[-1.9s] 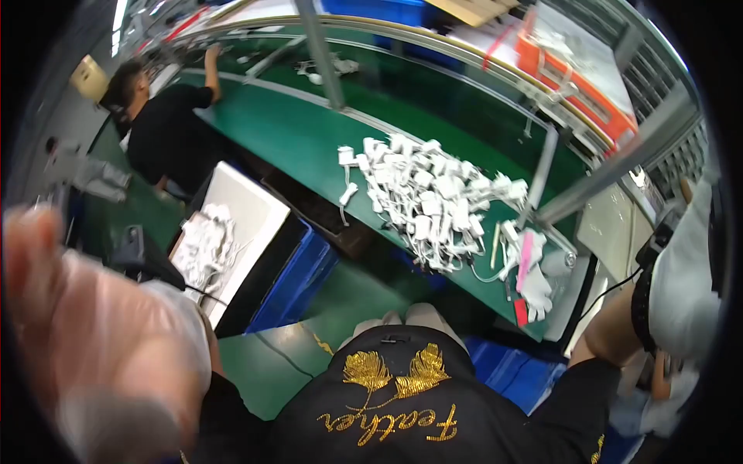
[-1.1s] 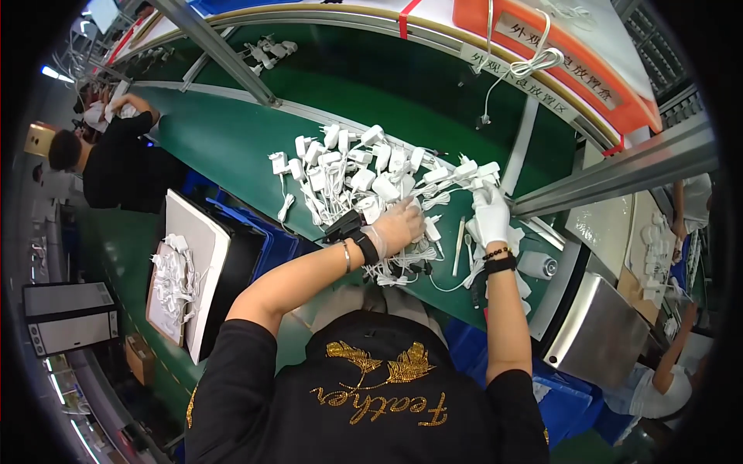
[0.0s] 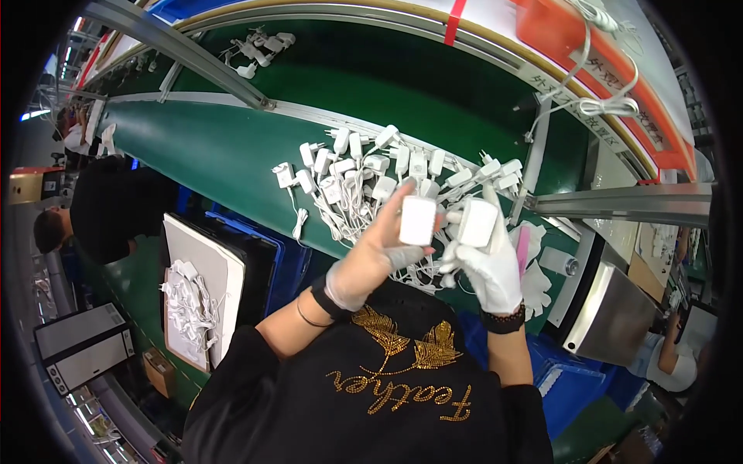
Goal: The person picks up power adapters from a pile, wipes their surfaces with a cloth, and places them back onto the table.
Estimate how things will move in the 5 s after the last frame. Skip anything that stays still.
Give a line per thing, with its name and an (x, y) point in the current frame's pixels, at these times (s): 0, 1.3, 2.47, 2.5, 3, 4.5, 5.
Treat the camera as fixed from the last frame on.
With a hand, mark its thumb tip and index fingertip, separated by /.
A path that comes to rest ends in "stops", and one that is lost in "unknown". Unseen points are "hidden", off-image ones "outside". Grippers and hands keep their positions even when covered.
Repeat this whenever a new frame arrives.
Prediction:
white power adapter: (417, 220) (446, 251) (443, 270) (444, 269) (446, 240) (447, 251) (444, 254)
white power adapter: (477, 223) (488, 261) (471, 261) (475, 262) (474, 225) (472, 233) (471, 242)
left hand: (422, 249)/(408, 182) (453, 285)/(445, 221) (473, 286)/(471, 229) (472, 285)/(470, 228) (459, 218)/(460, 194) (454, 233)/(455, 209) (451, 235)/(458, 217)
right hand: (463, 247)/(484, 190) (466, 290)/(500, 230) (484, 264)/(498, 228) (489, 262)/(500, 226) (527, 246)/(534, 231) (475, 306)/(492, 291) (456, 284)/(488, 239)

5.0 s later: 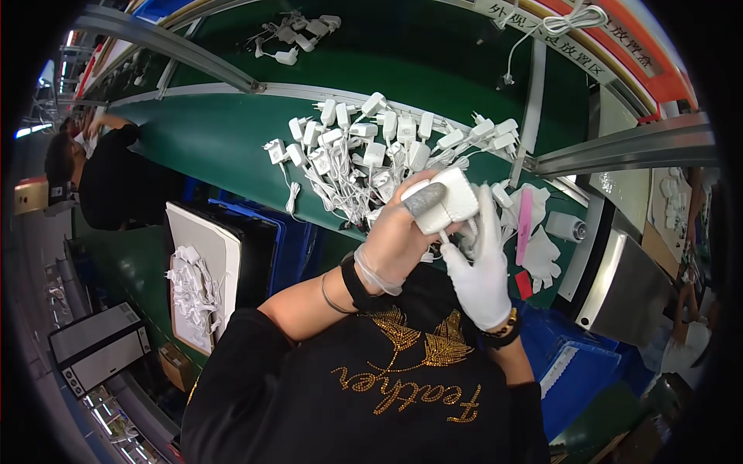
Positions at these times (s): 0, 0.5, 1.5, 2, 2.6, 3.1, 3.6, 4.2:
white power adapter: (428, 209) (430, 204) (440, 215) (437, 210) (434, 207) (433, 200) (489, 173) (476, 207)
white power adapter: (457, 195) (461, 199) (471, 205) (473, 210) (468, 204) (480, 203) (518, 176) (509, 214)
left hand: (433, 186)/(442, 170) (441, 190)/(449, 176) (452, 196)/(454, 182) (455, 202)/(455, 185) (450, 198)/(452, 180) (457, 207)/(460, 186) (406, 138)/(394, 67) (315, 59)/(312, 41)
right hand: (445, 242)/(478, 191) (441, 224)/(475, 176) (468, 222)/(481, 188) (453, 220)/(484, 185) (443, 224)/(478, 183) (469, 214)/(500, 171) (494, 184)/(515, 151) (518, 220)/(510, 192)

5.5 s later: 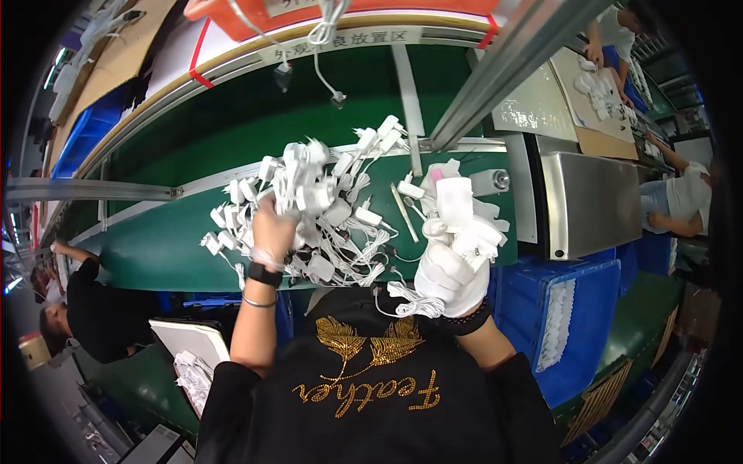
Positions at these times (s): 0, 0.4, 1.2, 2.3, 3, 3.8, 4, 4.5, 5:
white power adapter: (455, 201) (496, 204) (609, 119) hidden hidden hidden hidden hidden hidden
white power adapter: (476, 239) (488, 242) (617, 131) hidden hidden hidden hidden hidden hidden
bunch of white power adapters: (304, 176) (306, 201) (302, 208) hidden hidden hidden hidden hidden hidden
white power adapter: hidden hidden hidden (322, 153) (130, 327) (228, 259) (237, 255) (236, 251) (268, 244)
white power adapter: hidden hidden hidden hidden hidden hidden hidden (290, 158) (322, 224)
left hand: (296, 209)/(279, 194) (295, 244)/(277, 226) (319, 261)/(310, 232) (326, 159)/(313, 140) (125, 346)/(111, 273) (227, 273)/(219, 238) (239, 273)/(228, 232) (250, 276)/(223, 230) (291, 265)/(258, 211)
right hand: (470, 223)/(438, 229) (521, 219)/(485, 226) (629, 140)/(634, 137) (365, 208)/(371, 208) (321, 193)/(340, 171) (311, 185)/(305, 162) (343, 181)/(337, 156) (277, 175)/(284, 141) (306, 256)/(316, 181)

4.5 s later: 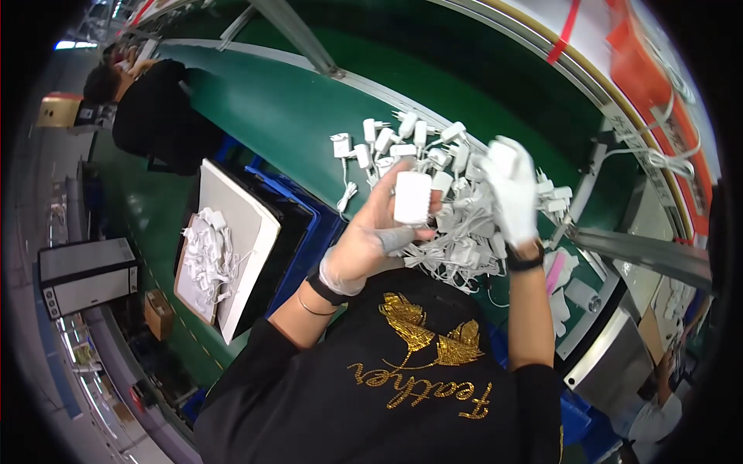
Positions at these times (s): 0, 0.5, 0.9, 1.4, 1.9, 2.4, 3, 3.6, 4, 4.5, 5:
white power adapter: (412, 197) (496, 237) (565, 282) (559, 294) (546, 288) (555, 296) (532, 277) (615, 306) (638, 319) (649, 355) (646, 370)
white power adapter: (502, 158) (567, 270) (610, 309) (588, 311) (578, 308) (616, 339) (635, 345) (646, 326) (650, 355) (657, 387) (659, 376)
left hand: (416, 235)/(405, 164) (473, 262)/(468, 186) (499, 280)/(504, 207) (502, 293)/(508, 240) (484, 232)/(502, 251) (495, 244)/(506, 250) (464, 199)/(509, 221) (465, 224)/(472, 189) (459, 231)/(465, 208) (449, 219)/(454, 210) (441, 222)/(438, 207)
right hand: (484, 161)/(503, 137) (488, 264)/(525, 206) (501, 286)/(534, 237) (490, 289)/(531, 250) (486, 289)/(523, 244) (542, 274)/(530, 259) (561, 274)/(546, 246) (589, 286)/(571, 238) (582, 290)/(556, 259) (590, 321)/(581, 290) (656, 378)/(654, 348)

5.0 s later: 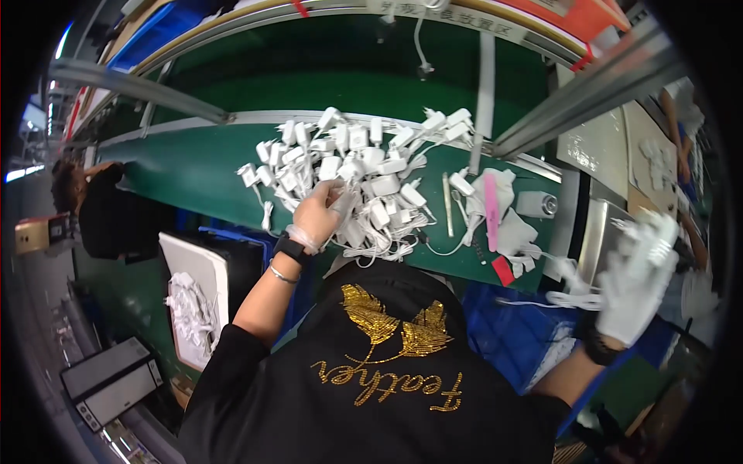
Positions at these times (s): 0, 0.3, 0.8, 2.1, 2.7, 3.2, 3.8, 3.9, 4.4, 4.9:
white power adapter: (636, 241) (661, 209) (618, 186) (618, 186) (618, 186) (618, 186) (618, 186) (618, 186) hidden hidden
white power adapter: (659, 240) (669, 205) (636, 184) (636, 184) (636, 184) (636, 184) (636, 184) (636, 184) hidden hidden
white power adapter: hidden (327, 168) (336, 161) (347, 195) (370, 210) (359, 204) (373, 215) (408, 206) (462, 175) (482, 176)
white power adapter: hidden hidden hidden (408, 186) (405, 215) (409, 217) (398, 189) (412, 189) (473, 212) (499, 216)
white power adapter: hidden hidden hidden hidden hidden hidden hidden hidden (325, 167) (269, 164)
left hand: (343, 200)/(338, 188) (341, 167)/(329, 159) (338, 169)/(331, 145) (373, 228)/(357, 165) (388, 239)/(376, 184) (373, 225)/(376, 184) (370, 210)/(386, 182) (414, 230)/(412, 193) (335, 179)/(321, 160) (292, 173)/(264, 141)
right hand: (665, 248)/(643, 217) (679, 211)/(676, 201) (501, 185)/(502, 163) (410, 216)/(441, 165) (387, 244)/(407, 183) (394, 247)/(411, 192) (381, 231)/(408, 182) (413, 216)/(439, 173) (491, 190)/(441, 185) (498, 205)/(472, 196)

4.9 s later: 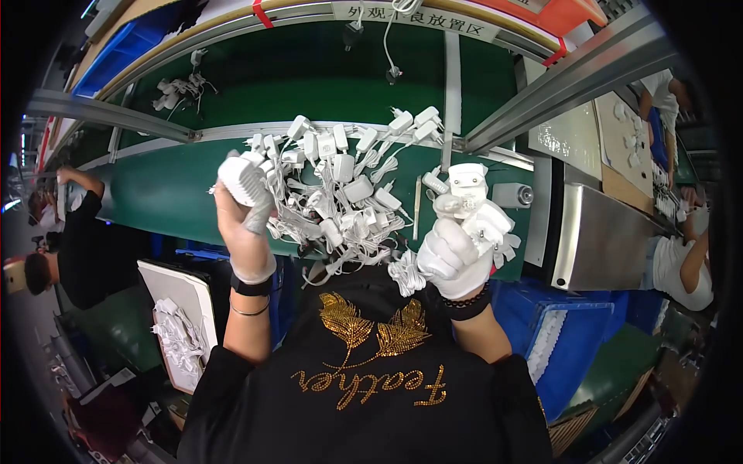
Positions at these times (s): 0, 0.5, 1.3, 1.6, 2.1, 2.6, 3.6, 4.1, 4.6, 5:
white power adapter: (468, 184) (528, 199) (618, 178) stops
white power adapter: (488, 224) (529, 228) (625, 189) stops
white power adapter: (244, 181) (266, 172) (336, 185) (374, 190) (348, 198) (356, 210) (346, 234) (493, 179) (475, 188) (481, 183)
white power adapter: (435, 183) (435, 183) (435, 183) (433, 180) (442, 196) (401, 216) (386, 225) (478, 206) (498, 217) (496, 210)
white power adapter: (402, 122) (402, 122) (402, 122) (402, 122) (402, 122) (402, 122) (402, 122) (402, 122) (401, 121) (311, 137)
left hand: (268, 190)/(236, 157) (268, 190)/(263, 141) (354, 212)/(330, 155) (384, 228)/(367, 156) (366, 225)/(349, 165) (370, 237)/(353, 182) (368, 261)/(345, 214) (378, 167)/(367, 131) (388, 133)/(387, 114) (325, 157)/(331, 142)
right hand: (481, 206)/(455, 200) (558, 213)/(518, 198) (491, 188)/(493, 166) (438, 189)/(431, 165) (459, 215)/(456, 164) (386, 248)/(404, 180) (375, 247)/(408, 189) (525, 188)/(463, 150) (484, 208)/(447, 197) (499, 199)/(464, 186)

